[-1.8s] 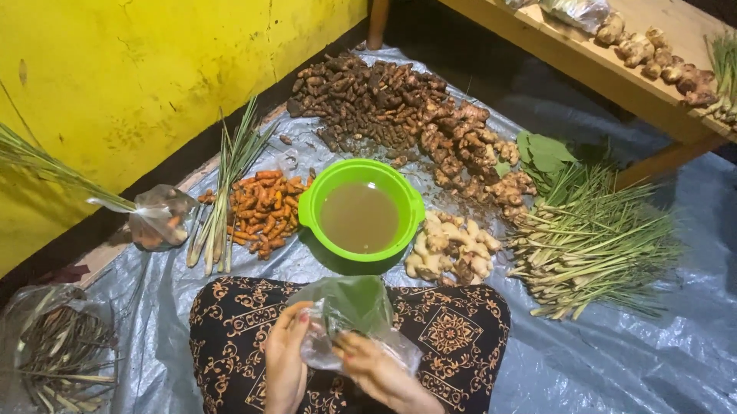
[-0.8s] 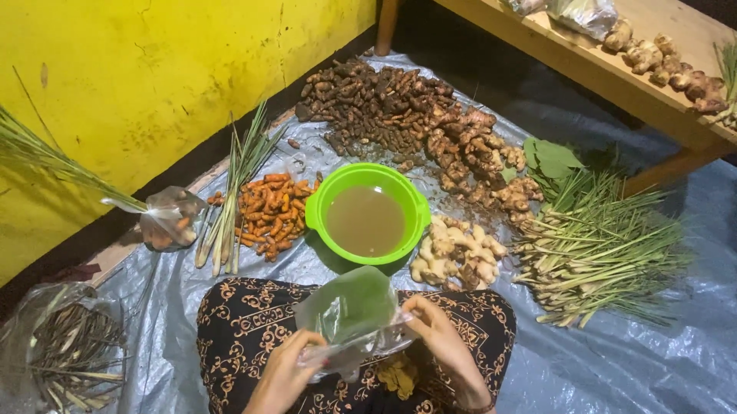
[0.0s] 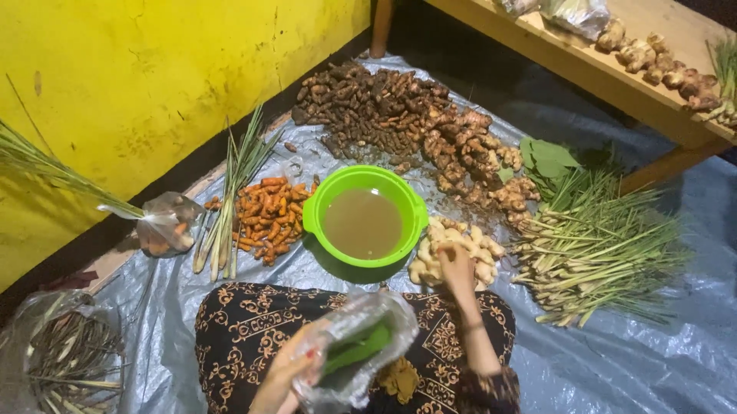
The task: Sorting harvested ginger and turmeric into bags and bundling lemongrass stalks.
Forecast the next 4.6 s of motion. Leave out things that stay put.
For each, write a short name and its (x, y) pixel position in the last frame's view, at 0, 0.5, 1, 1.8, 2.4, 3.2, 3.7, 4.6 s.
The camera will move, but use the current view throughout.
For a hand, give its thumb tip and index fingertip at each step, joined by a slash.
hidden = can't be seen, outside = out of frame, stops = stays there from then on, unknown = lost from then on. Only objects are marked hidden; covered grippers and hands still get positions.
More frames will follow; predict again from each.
clear plastic bag with green leaves: (355, 348) (370, 358) (365, 355) (356, 355) (357, 342) (349, 350) stops
pale ginger piece: hidden (452, 242) (408, 280) (358, 340) (360, 330) (362, 340) stops
small bunch of lemongrass stalks: (231, 194) (231, 194) (231, 194) (231, 194) (231, 194) (231, 194) (236, 191) (245, 187)
loose lemongrass stalks: (226, 213) (226, 213) (226, 213) (226, 213) (226, 213) (226, 213) (232, 206) (239, 203)
left hand: (318, 354)/(328, 319) (333, 354)/(340, 329) (332, 335)/(339, 316) (328, 334)/(337, 318) (319, 335)/(326, 316) (284, 321)/(301, 300) (233, 254)/(209, 247) (227, 246)/(206, 240)
right hand: (438, 254)/(436, 250) (442, 239)/(450, 250) (411, 321)/(395, 295) (384, 359)/(373, 356) (373, 345)/(374, 296) (431, 320)/(422, 302) (519, 364)/(526, 357) (507, 300)/(509, 291)

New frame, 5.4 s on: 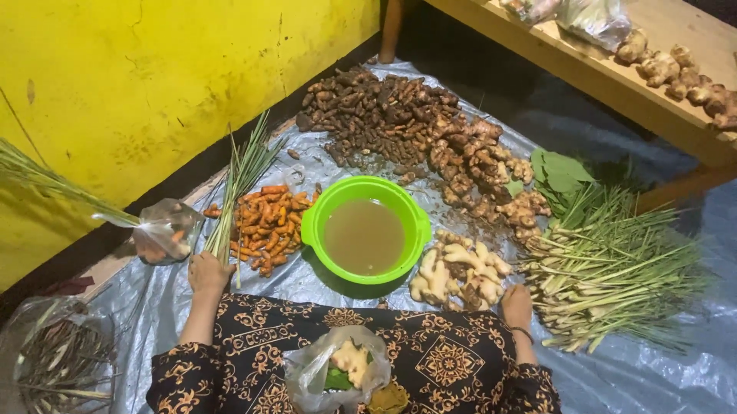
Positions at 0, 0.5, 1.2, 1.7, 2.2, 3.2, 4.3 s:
small bunch of lemongrass stalks: (230, 201) (233, 198) (224, 200) (216, 199) (208, 197) (250, 182) (274, 272)
loose lemongrass stalks: (227, 213) (227, 212) (223, 211) (213, 216) (208, 230) stops
left hand: (234, 264)/(208, 257) (229, 260)/(211, 259) (207, 242)/(196, 241) (195, 230)/(192, 229) (192, 231)/(184, 228) (260, 222)/(269, 225) (369, 318)/(362, 345)
right hand: (511, 285)/(513, 291) (516, 263)/(520, 256) (497, 264)/(498, 258) (495, 266)/(495, 259) (494, 265)/(494, 259) (481, 263)/(479, 254) (419, 353)/(411, 305)

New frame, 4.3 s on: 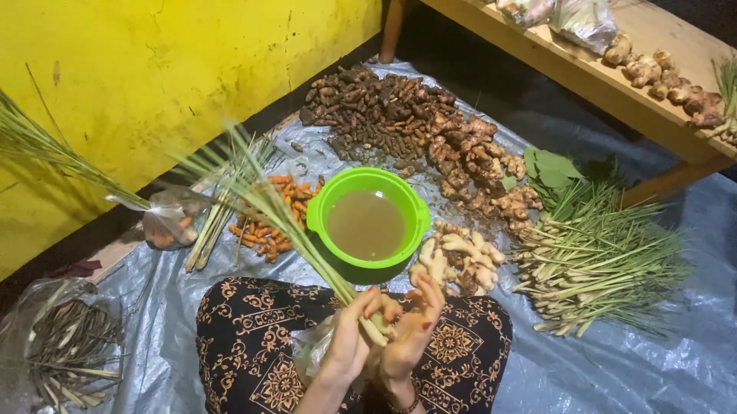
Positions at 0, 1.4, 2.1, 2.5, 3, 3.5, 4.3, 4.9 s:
small bunch of lemongrass stalks: (294, 236) (294, 325) (293, 374) (299, 372) (290, 373) (278, 366) (290, 373) (278, 369)
left hand: (374, 293)/(368, 318) (320, 358)/(336, 344) (371, 338)/(376, 324) (367, 329)/(371, 325) (373, 339)/(363, 314) (350, 331)/(350, 336) (343, 304)/(358, 314) (343, 330)/(342, 302)
right hand: (424, 319)/(415, 277) (375, 313)/(375, 310) (368, 321)/(370, 312) (409, 277)/(377, 293) (399, 281)/(373, 284) (381, 309)/(383, 323) (376, 357)/(383, 372) (388, 316)/(366, 276)

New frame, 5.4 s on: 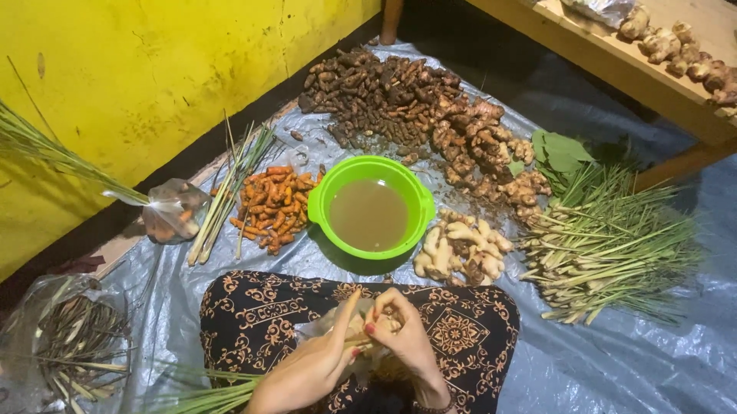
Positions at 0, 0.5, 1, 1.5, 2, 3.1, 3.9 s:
small bunch of lemongrass stalks: (276, 377) (276, 348) (284, 368) (265, 362) (318, 262) (412, 297) (398, 260)
left hand: (350, 346)/(348, 289) (316, 300)/(301, 255) (347, 356)/(352, 288) (352, 348)/(351, 285) (347, 310)/(337, 278) (316, 317)/(324, 306) (277, 235)/(272, 239)
right hand: (366, 329)/(373, 316) (369, 327)/(380, 349) (412, 331)/(374, 309) (369, 359)/(369, 325) (368, 347)/(354, 324) (348, 322)/(346, 314) (342, 314)/(350, 313)

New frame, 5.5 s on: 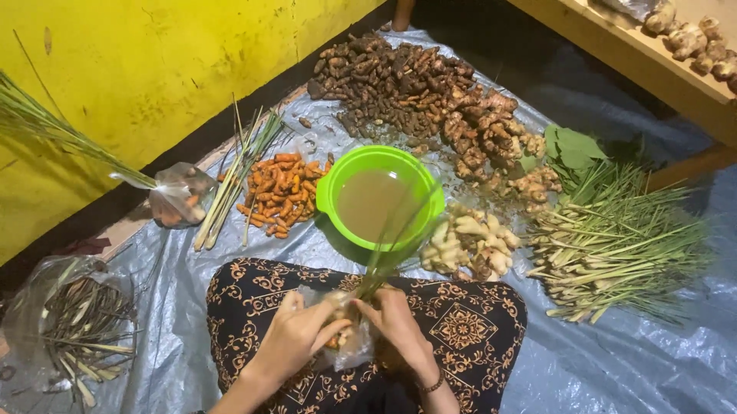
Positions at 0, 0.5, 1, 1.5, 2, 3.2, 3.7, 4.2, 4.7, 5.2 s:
clear plastic bag with green leaves: (340, 331) (337, 326) (329, 327) (330, 326) (330, 322) (324, 326) (340, 332) (340, 330) stops
small bunch of lemongrass stalks: (382, 262) (419, 272) (418, 281) (421, 275) (415, 270) (366, 281) (337, 269) (321, 257) (318, 248) (314, 249)
orange turmeric piece: hidden hidden hidden (289, 200) (319, 246) hidden (340, 321) stops
brown ginger piece: (480, 266) (480, 266) (480, 266) (480, 266) (480, 266) (480, 266) (483, 269) (505, 242) (360, 322) (340, 337)
left hand: (346, 322)/(345, 301) (330, 309)/(332, 291) (294, 217)/(296, 213) (296, 212)/(295, 206) (322, 257)/(320, 247) (352, 311)/(357, 286) (335, 299)/(341, 297) (330, 295)/(329, 303) (324, 288)/(322, 304) (324, 289)/(323, 308)
right hand: (355, 304)/(357, 298) (359, 309)/(357, 298) (358, 308)/(354, 296) (358, 310)/(358, 312) (352, 299)/(352, 292) (359, 312)/(347, 303) (475, 265)/(483, 269) (496, 249)/(498, 248) (371, 314)/(362, 300) (354, 336)/(354, 310)

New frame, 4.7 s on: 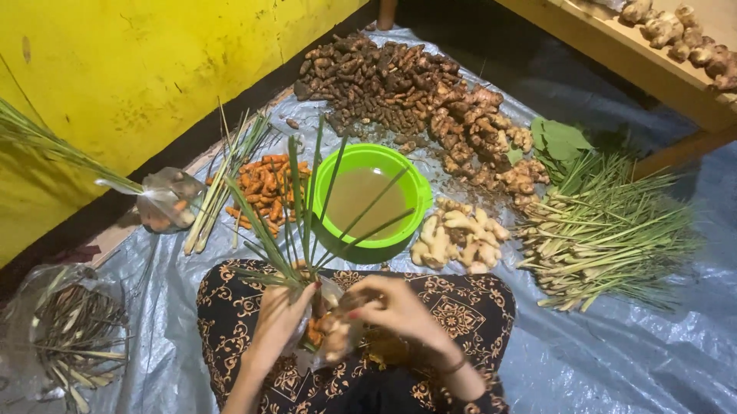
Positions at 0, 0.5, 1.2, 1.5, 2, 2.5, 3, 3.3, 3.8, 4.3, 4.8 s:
clear plastic bag with green leaves: (325, 327) (324, 325) (326, 329) (331, 326) (335, 325) (335, 314) (324, 307) (331, 302) (345, 301) (362, 308) (361, 312)
small bunch of lemongrass stalks: (305, 247) (301, 248) (332, 256) (336, 253) (370, 283) (379, 281) (396, 277) (397, 272) (386, 267) (421, 253) (430, 273)
brown ginger piece: (342, 316) (326, 333) hidden hidden hidden hidden hidden hidden hidden hidden hidden
left hand: (313, 287)/(310, 303) (312, 288)/(312, 307) (337, 301)/(330, 283) (339, 300)/(333, 292) (341, 303)/(343, 291) (321, 335)/(312, 297) (276, 297)/(286, 295) (308, 287)/(303, 266) (334, 271)/(343, 269) (342, 277)/(343, 263) (352, 277)/(355, 267)
right hand: (357, 309)/(348, 297) (342, 333)/(342, 307) (338, 296)/(341, 297) (352, 331)/(351, 328) (360, 305)/(350, 303) (357, 303)/(355, 287) (363, 287)/(356, 275) (357, 286)/(354, 268) (366, 284)/(371, 258) (387, 276)/(383, 267) (380, 273)/(371, 253)

